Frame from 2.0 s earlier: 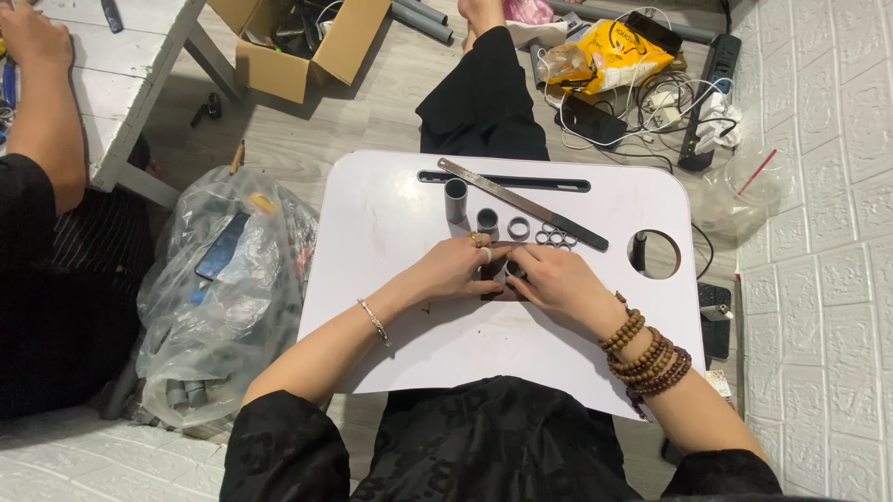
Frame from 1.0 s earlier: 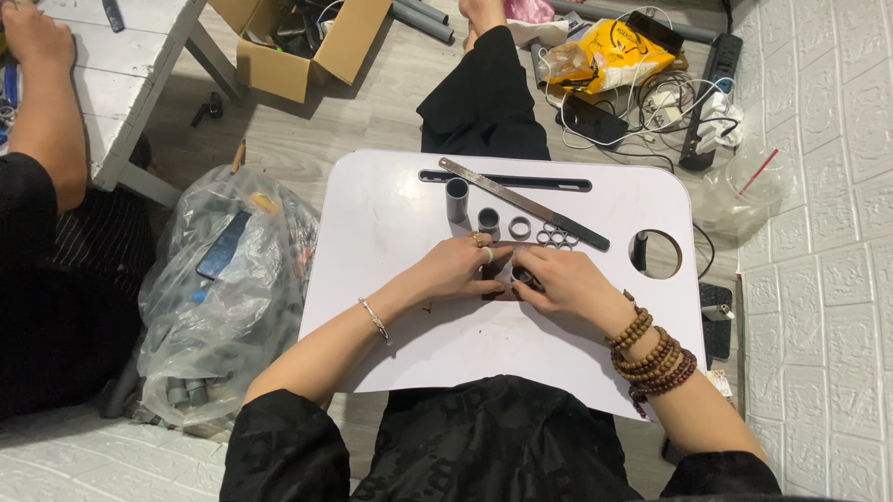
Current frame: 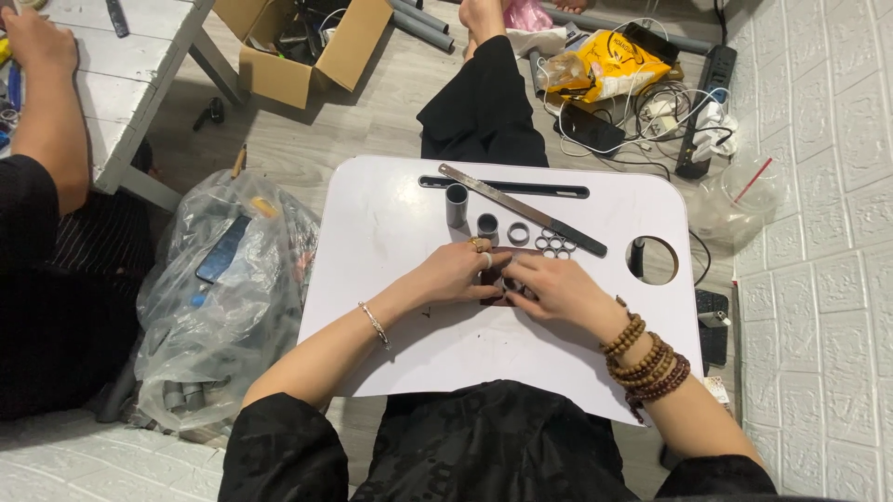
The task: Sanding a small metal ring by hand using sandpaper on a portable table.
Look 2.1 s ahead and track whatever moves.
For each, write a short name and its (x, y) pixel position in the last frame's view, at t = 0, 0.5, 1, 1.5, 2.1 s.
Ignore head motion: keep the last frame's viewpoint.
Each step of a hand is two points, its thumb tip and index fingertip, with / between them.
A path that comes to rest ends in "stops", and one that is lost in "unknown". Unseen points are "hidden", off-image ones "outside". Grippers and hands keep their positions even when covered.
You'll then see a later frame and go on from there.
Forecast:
left hand: (497, 292)/(504, 253) (497, 294)/(507, 253) (502, 290)/(515, 253) (497, 280)/(497, 269) (497, 287)/(500, 272)
right hand: (512, 292)/(512, 273) (509, 290)/(513, 270) (503, 277)/(522, 259) stops

